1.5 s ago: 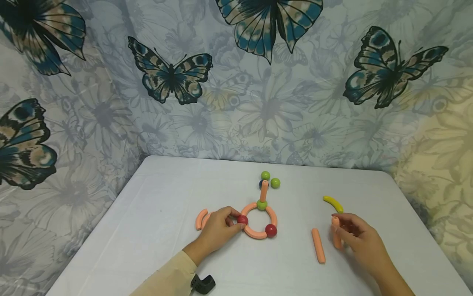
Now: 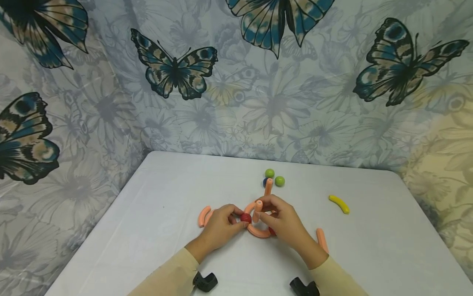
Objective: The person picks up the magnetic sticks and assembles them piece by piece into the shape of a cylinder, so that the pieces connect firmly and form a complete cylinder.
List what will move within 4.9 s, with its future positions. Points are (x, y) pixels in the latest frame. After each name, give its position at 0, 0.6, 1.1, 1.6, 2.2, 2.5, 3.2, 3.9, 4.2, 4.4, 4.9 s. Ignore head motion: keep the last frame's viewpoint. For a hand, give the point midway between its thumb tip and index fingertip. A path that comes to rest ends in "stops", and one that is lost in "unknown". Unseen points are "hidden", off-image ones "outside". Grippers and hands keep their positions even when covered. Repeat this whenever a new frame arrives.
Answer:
straight peach magnetic stick: (257, 211) (247, 207) stops
straight peach magnetic stick: (322, 242) (322, 242) (322, 242) (322, 242) (322, 242) (322, 242) (326, 242) (329, 236) (323, 231) (317, 229) (302, 228)
right hand: (262, 210) (252, 207) (262, 206) (294, 210) (341, 211) (336, 213) (324, 224) (330, 224) (327, 218) (322, 218) (306, 221)

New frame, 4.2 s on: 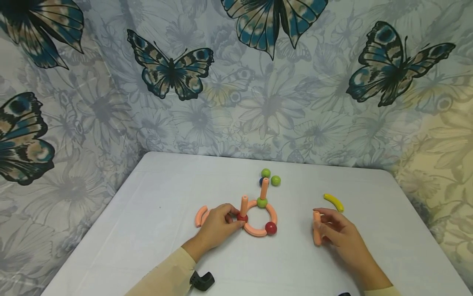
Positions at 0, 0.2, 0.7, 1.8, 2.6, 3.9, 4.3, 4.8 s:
straight peach magnetic stick: (317, 228) (312, 226) (297, 225) (276, 217) stops
right hand: (321, 216) (317, 216) (301, 219) (279, 216) (276, 220) (290, 197) (294, 183) (290, 179)

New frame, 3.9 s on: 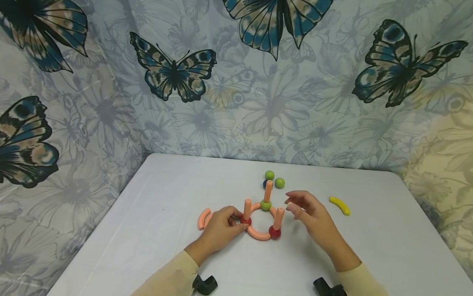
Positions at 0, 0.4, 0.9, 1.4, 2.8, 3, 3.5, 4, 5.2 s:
green magnetic ball: (279, 183) (279, 183) (279, 183) (278, 182) (285, 180) (287, 176) (277, 175) (271, 178) (271, 179)
right hand: (294, 200) (299, 186) (294, 181) (288, 179) (291, 178) (292, 173) (282, 173) (276, 179) (279, 174)

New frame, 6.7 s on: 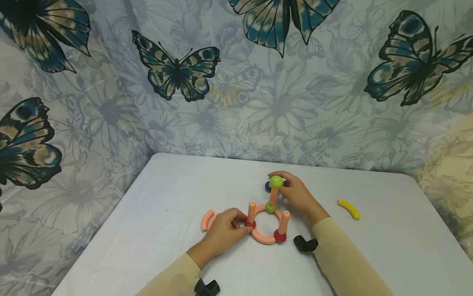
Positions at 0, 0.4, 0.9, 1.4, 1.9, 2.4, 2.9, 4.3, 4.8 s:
blue magnetic ball: (268, 187) (270, 190) (282, 190) (287, 188) (299, 178) (293, 179) (266, 194) (255, 200) (254, 201)
right hand: (279, 181) (275, 189) (281, 190) (292, 187) (304, 178) (299, 180) (270, 195) (259, 200) (282, 182)

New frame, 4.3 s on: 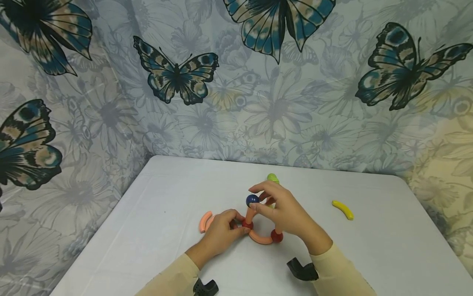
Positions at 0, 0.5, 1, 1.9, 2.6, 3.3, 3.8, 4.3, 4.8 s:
green magnetic ball: (272, 177) (272, 177) (272, 177) (272, 177) (279, 182) (285, 186) (295, 195) (304, 189) (294, 202)
right hand: (257, 200) (279, 182) (304, 166) (284, 178) (275, 180) (288, 184) (298, 192) (307, 187) (298, 201)

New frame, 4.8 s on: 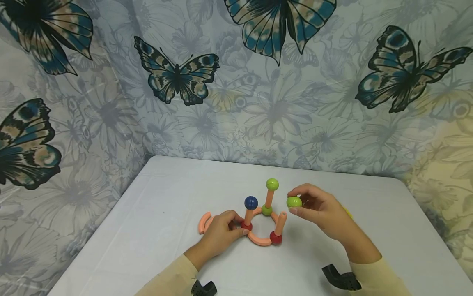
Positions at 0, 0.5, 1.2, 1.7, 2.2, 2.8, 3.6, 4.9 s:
green magnetic ball: (294, 203) (286, 210) stops
curved peach magnetic stick: (202, 221) (202, 221) (202, 221) (202, 221) (202, 221) (202, 221) (203, 224) (208, 199)
left hand: (253, 229) (253, 229) (253, 229) (253, 229) (253, 229) (252, 229) (214, 212) (217, 196)
right hand: (298, 203) (289, 212) (286, 210) (289, 227) (282, 237) (281, 237) (282, 238) (294, 222)

